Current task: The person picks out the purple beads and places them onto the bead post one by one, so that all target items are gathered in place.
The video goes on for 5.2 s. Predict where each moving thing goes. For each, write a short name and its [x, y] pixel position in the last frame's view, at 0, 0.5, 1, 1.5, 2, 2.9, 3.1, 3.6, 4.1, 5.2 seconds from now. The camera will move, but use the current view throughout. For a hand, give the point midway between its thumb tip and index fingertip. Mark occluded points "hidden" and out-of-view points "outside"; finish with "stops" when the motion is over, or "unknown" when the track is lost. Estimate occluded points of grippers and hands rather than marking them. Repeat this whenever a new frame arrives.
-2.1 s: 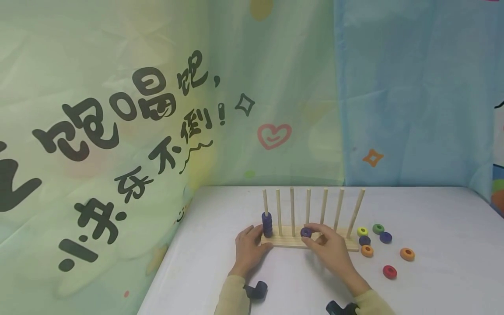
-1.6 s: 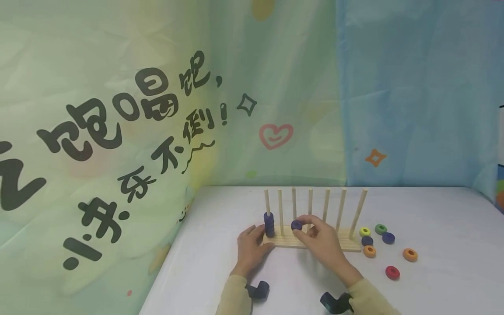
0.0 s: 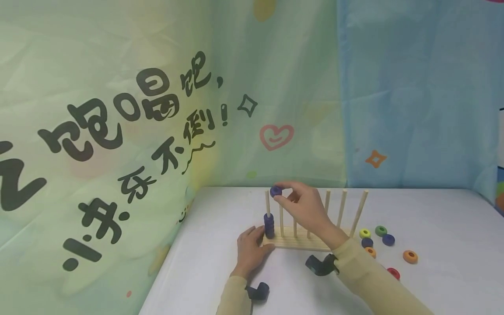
purple ring bead: [276, 191] [269, 188] [267, 189] [268, 213] stops
right hand: [280, 190] [274, 187] [271, 188] [275, 191] [287, 208] [307, 230] [313, 235] [328, 240] [341, 241] [370, 240]

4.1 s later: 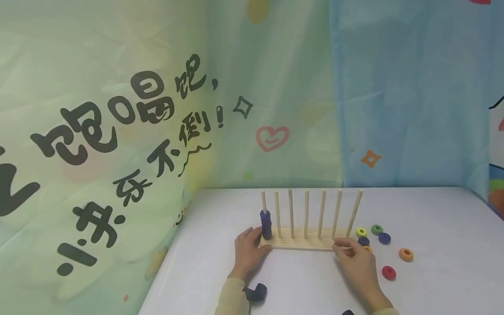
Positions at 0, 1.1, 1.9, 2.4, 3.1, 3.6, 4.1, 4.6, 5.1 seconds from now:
purple ring bead: [363, 242] [363, 242] [364, 241] [364, 241] [364, 239] [357, 239] [331, 246] [316, 251] [306, 250]
right hand: [337, 240] [366, 238] [368, 239] [367, 239] [367, 236] [358, 237] [334, 243] [319, 248] [310, 248]

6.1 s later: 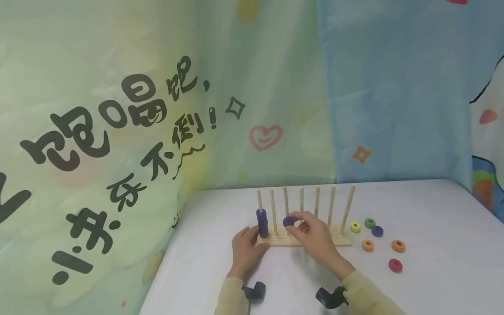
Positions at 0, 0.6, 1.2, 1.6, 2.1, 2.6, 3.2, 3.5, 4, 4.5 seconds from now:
purple ring bead: [288, 221] [281, 203] [274, 189] [266, 187] [261, 186] [260, 207] stops
right hand: [293, 220] [285, 202] [278, 188] [272, 185] [266, 184] [264, 185] [268, 191] [273, 200] [285, 212] [302, 226]

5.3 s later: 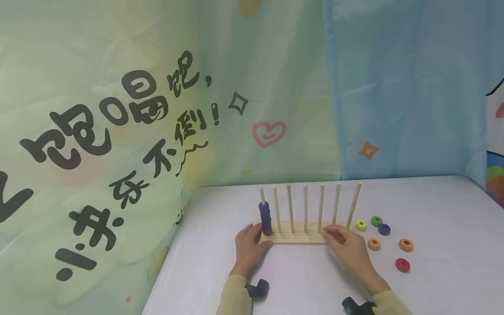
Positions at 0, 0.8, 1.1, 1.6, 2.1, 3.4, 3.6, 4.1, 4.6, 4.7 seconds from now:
purple ring bead: [383, 229] [383, 229] [383, 229] [383, 229] [383, 229] [385, 227] [385, 227] [386, 225] [385, 219] [382, 217]
right hand: [327, 229] [350, 229] [365, 225] [386, 225] [394, 228] [389, 226] [389, 225] [389, 223] [387, 216] [384, 214]

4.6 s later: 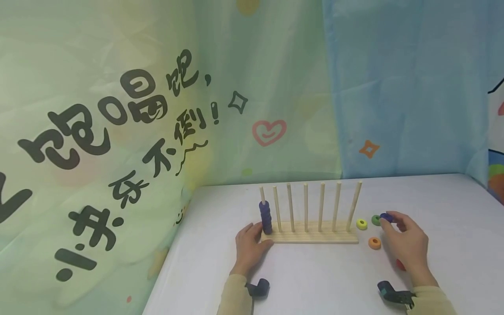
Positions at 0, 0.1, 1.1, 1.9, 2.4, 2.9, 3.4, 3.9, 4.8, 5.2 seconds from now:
purple ring bead: [386, 218] [383, 216] [348, 218] [328, 210] [315, 201] [299, 193] [281, 190] [265, 186] [261, 184] [263, 199]
right hand: [388, 214] [385, 213] [349, 215] [329, 209] [318, 199] [303, 193] [285, 190] [270, 186] stops

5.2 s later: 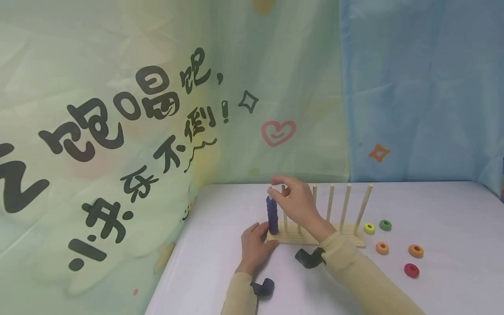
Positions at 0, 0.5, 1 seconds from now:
right hand: [275, 184] [282, 193] [307, 210]

